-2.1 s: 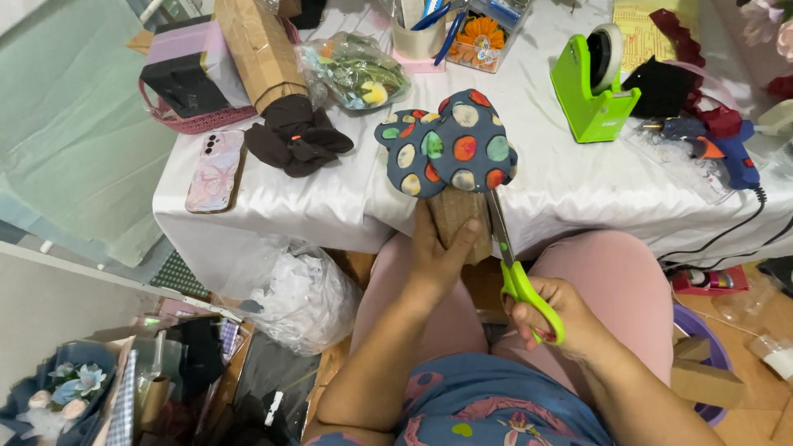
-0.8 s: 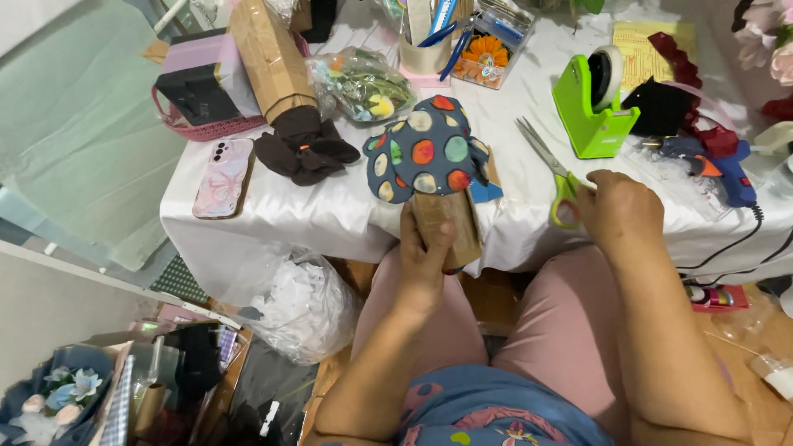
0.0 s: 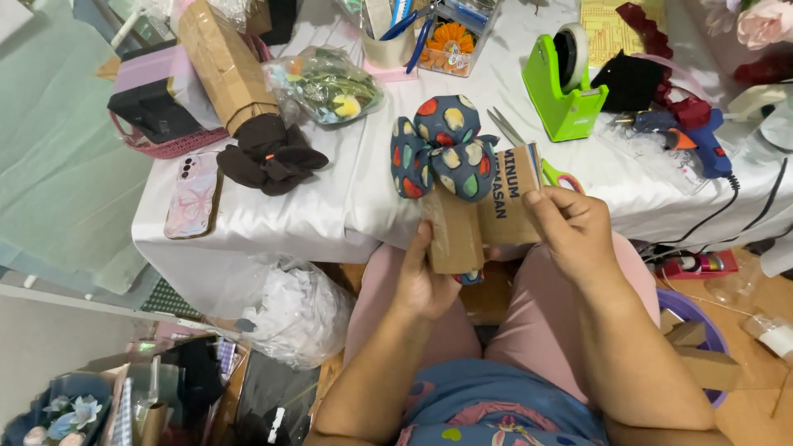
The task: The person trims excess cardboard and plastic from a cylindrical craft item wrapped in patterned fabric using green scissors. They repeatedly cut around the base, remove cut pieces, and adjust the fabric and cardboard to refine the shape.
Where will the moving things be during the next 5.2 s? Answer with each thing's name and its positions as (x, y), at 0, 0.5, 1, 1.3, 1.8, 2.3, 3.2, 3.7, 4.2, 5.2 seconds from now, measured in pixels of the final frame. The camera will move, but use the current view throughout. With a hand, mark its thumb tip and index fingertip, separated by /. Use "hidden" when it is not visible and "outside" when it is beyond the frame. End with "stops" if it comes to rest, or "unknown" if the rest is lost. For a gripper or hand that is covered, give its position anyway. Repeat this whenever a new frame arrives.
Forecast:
green-handled scissors: (545, 168) (545, 168) (545, 168) (545, 168) (545, 168) (545, 168) (545, 168) (538, 166) (540, 168) (539, 261)
polka-dot fabric bundle in a cardboard tube: (450, 192) (451, 200) (421, 173) (426, 173) (367, 166) (228, 187) (395, 186) (386, 206) (380, 205) (365, 213)
brown cardboard piece printed MINUM KEMASAN: (508, 196) (504, 206) (506, 201) (516, 198) (582, 191) (480, 142) (448, 164) stops
left hand: (427, 218)/(445, 192) (446, 223)/(434, 204) (448, 221)/(409, 198) (440, 230)/(427, 198) (369, 235)/(373, 206) (274, 242)/(270, 210) (430, 240)/(414, 206) (374, 249)/(405, 208) (350, 246)/(404, 209) (329, 229)/(390, 209)
right hand: (535, 199)/(526, 211) (526, 214)/(526, 230) (562, 208)/(558, 234) (580, 198)/(568, 209) (646, 192)/(637, 199) (516, 146)/(513, 147) (459, 265)/(462, 213) (546, 187)/(562, 172) (542, 197)/(571, 201) (608, 333)/(545, 316)

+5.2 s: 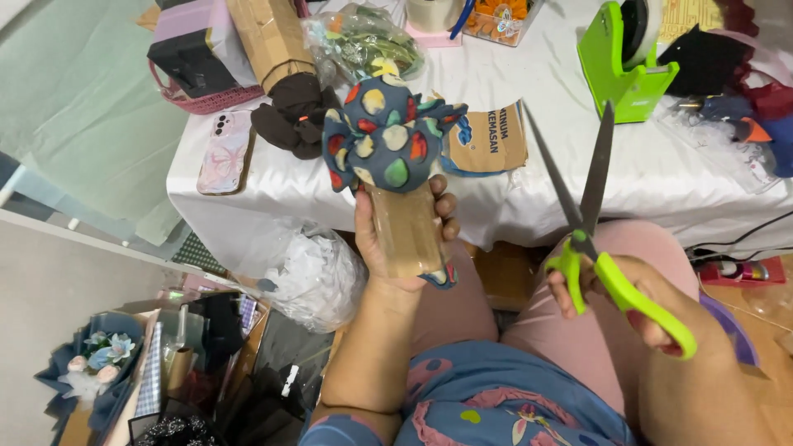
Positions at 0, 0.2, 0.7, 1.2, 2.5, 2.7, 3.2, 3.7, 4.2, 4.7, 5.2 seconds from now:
green-handled scissors: (582, 244) (561, 279) (511, 326) (497, 323) (482, 316) (484, 321) (512, 297) (586, 129) (596, 123) stops
polka-dot fabric bundle in a cardboard tube: (398, 180) (377, 168) (340, 173) (337, 178) (317, 197) (313, 198) (300, 196) (363, 183) (429, 185) (467, 169) (502, 145)
left hand: (360, 193)/(424, 177) (355, 189)/(404, 152) (311, 192)/(353, 138) (310, 197)/(355, 145) (286, 236)/(363, 181) (282, 237)/(362, 184) (256, 235)/(314, 180) (338, 202)/(390, 179) (406, 203)/(454, 176) (448, 180)/(434, 156) (531, 242)/(466, 169)
right hand: (653, 326)/(579, 303) (649, 361)/(549, 327) (599, 393)/(526, 363) (577, 388)/(551, 370) (518, 368)/(508, 353) (521, 374)/(509, 356) (552, 352)/(554, 340) (590, 161)/(612, 146) (535, 219)/(541, 177) (508, 244)/(513, 210) (531, 226)/(542, 204)

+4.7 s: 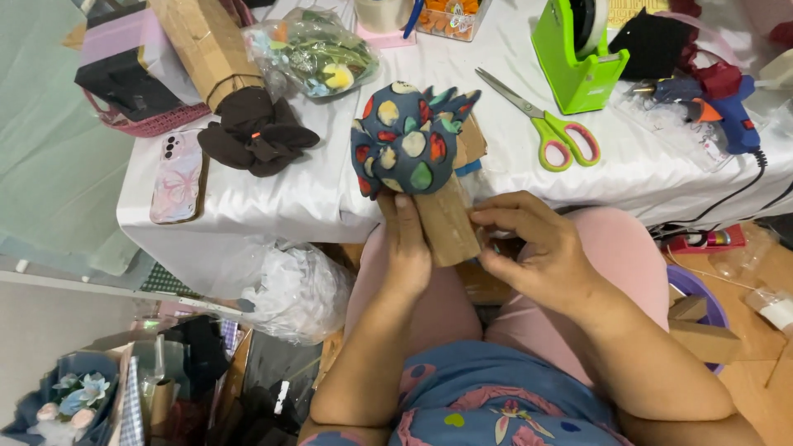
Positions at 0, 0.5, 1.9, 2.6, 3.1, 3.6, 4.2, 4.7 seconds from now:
polka-dot fabric bundle in a cardboard tube: (425, 176) (457, 149) (481, 148) (477, 148) (521, 147) (523, 159) stops
left hand: (406, 190)/(392, 164) (495, 246)/(423, 177) (468, 246)/(488, 200) (469, 243)/(481, 201) (504, 243)/(500, 210) (484, 251)/(504, 213) (490, 248)/(496, 212) (491, 249)/(473, 190)
right hand: (474, 248)/(474, 215) (495, 228)/(502, 206) (506, 272)/(511, 211) (497, 272)/(527, 174) (511, 263)/(547, 147) (510, 257)/(539, 162) (513, 250)/(554, 159) (510, 257)/(560, 154)

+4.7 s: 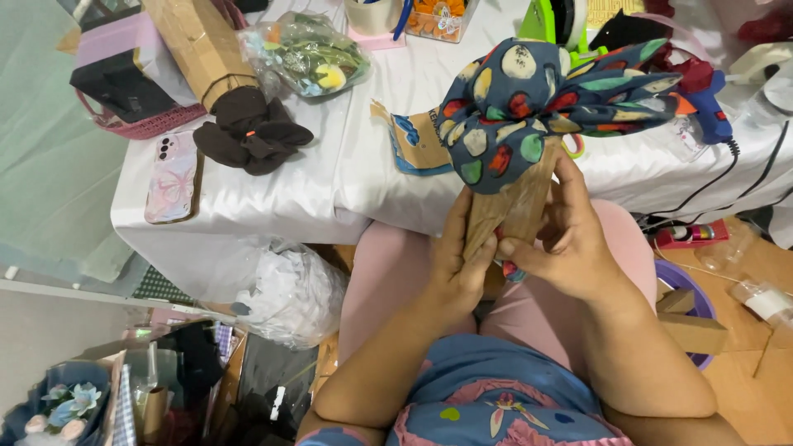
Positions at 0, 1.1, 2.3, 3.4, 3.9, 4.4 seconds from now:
green-handled scissors: (571, 145) (527, 114) (482, 287) (484, 261) (478, 288) (473, 287)
polka-dot fabric bundle in a cardboard tube: (515, 154) (328, 130) (369, 122) (393, 131) (364, 129) (362, 127)
left hand: (485, 238)/(466, 181) (359, 205)/(314, 176) (397, 209)/(348, 179) (428, 209)/(374, 179) (401, 206)/(347, 183) (397, 201)/(343, 177)
right hand: (503, 246)/(548, 144) (534, 140)/(569, 154) (563, 351)/(488, 338) (547, 334)/(467, 309) (557, 354)/(477, 338) (553, 349)/(473, 335)

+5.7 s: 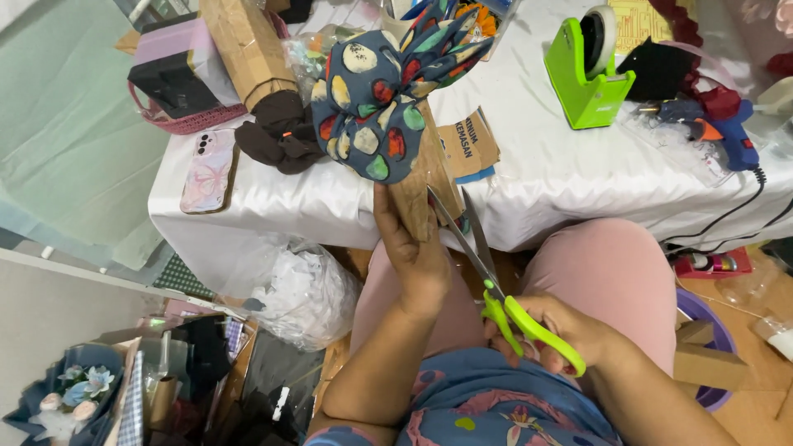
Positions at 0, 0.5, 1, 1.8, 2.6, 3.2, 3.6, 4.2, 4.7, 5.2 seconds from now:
green-handled scissors: (494, 291) (500, 279) (502, 259) (514, 255) (486, 264) (492, 256) (500, 245) (506, 269) (487, 281) (480, 283)
polka-dot fabric bundle in a cardboard tube: (396, 134) (413, 131) (437, 135) (435, 127) (431, 125) (449, 136) (460, 141) (471, 157) (441, 173) (431, 177)
left hand: (426, 210)/(375, 186) (441, 206)/(390, 179) (456, 215)/(415, 181) (436, 208)/(403, 169) (444, 210)/(407, 174) (455, 220)/(422, 181) (462, 225)/(431, 186) (461, 222)/(451, 171) (406, 188)/(427, 165) (393, 190)/(404, 190)
right hand: (563, 364)/(488, 338) (569, 349)/(488, 328) (563, 329)/(499, 320) (569, 317)/(526, 323) (517, 331)/(482, 319) (526, 327)/(481, 310) (534, 318)/(486, 306) (552, 337)/(503, 326) (537, 343)/(497, 337) (532, 340)/(498, 339)

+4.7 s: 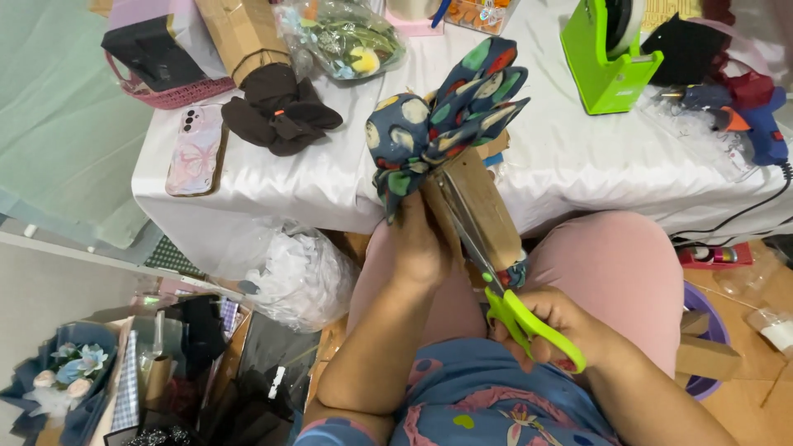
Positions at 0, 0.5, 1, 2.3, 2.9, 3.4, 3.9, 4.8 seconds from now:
green-handled scissors: (496, 285) (488, 284) (496, 284) (584, 111) (602, 115) stops
polka-dot fabric bundle in a cardboard tube: (447, 161) (435, 164) (427, 172) (357, 168) (421, 188) (416, 199) (425, 196) (482, 195)
left hand: (408, 178)/(432, 152) (394, 180)/(405, 176) (398, 171)/(417, 163) (327, 175)/(334, 160) (389, 196)/(397, 165) (385, 210)/(405, 187) (399, 208)/(418, 189) (480, 214)/(478, 182)
right hand: (546, 350)/(501, 338) (539, 345)/(501, 338) (528, 346)/(542, 348) (599, 127)/(610, 113) (514, 419)/(517, 405) outside (684, 227)/(656, 224) (498, 261)/(517, 199)

